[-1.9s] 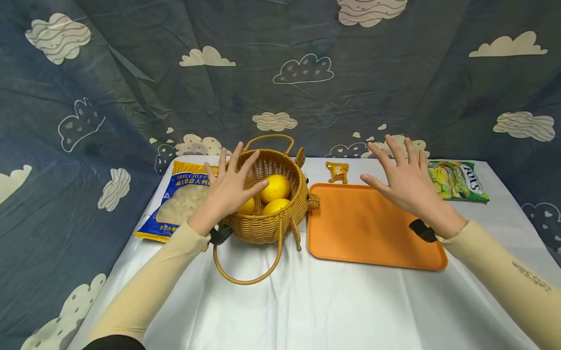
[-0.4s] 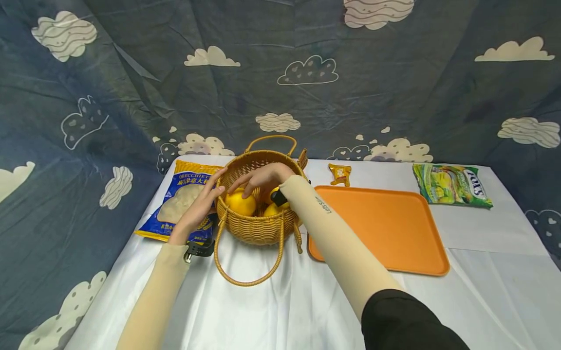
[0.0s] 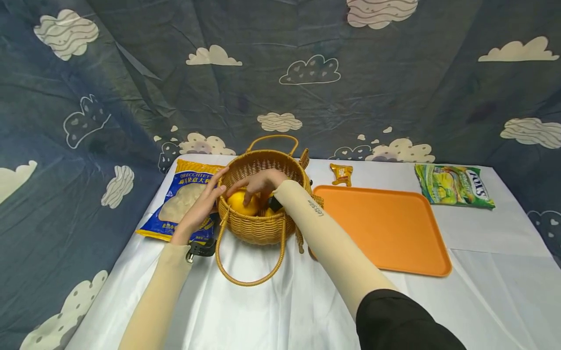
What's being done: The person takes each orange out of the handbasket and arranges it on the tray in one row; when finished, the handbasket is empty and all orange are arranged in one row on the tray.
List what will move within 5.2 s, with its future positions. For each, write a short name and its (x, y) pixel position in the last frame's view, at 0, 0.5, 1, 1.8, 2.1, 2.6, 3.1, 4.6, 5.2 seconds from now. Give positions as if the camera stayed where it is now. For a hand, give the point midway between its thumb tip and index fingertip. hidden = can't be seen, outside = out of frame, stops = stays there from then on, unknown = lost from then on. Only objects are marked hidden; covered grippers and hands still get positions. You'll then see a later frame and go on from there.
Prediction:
yellow orange: (243, 203) (253, 188) (293, 159) (345, 208) stops
yellow orange: (279, 190) (279, 190) (279, 190) (279, 190) (279, 190) (279, 190) (279, 190) (270, 196) (265, 195)
right hand: (244, 199) (254, 182) (302, 150) (350, 198) (350, 200) (352, 191) (327, 159) (276, 191) (266, 191)

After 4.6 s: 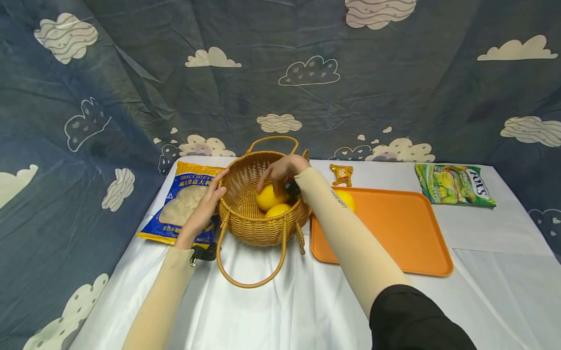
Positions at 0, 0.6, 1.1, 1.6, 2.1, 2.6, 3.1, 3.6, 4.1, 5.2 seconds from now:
yellow orange: (271, 197) (265, 196) (260, 178) (296, 154) (369, 177) (374, 208) stops
right hand: (276, 192) (266, 192) (262, 169) (306, 142) (377, 170) (379, 200) (383, 196) (361, 167) (294, 165) (270, 208)

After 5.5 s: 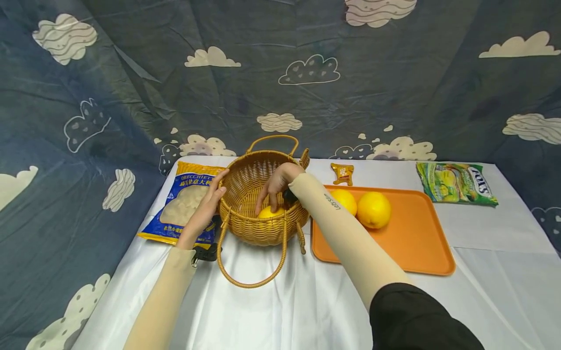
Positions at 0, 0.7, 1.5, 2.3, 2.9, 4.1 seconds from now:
yellow orange: (272, 213) (267, 206) (283, 166) (361, 168) (401, 187) (413, 216)
right hand: (272, 212) (264, 201) (286, 154) (370, 156) (410, 170) (412, 200)

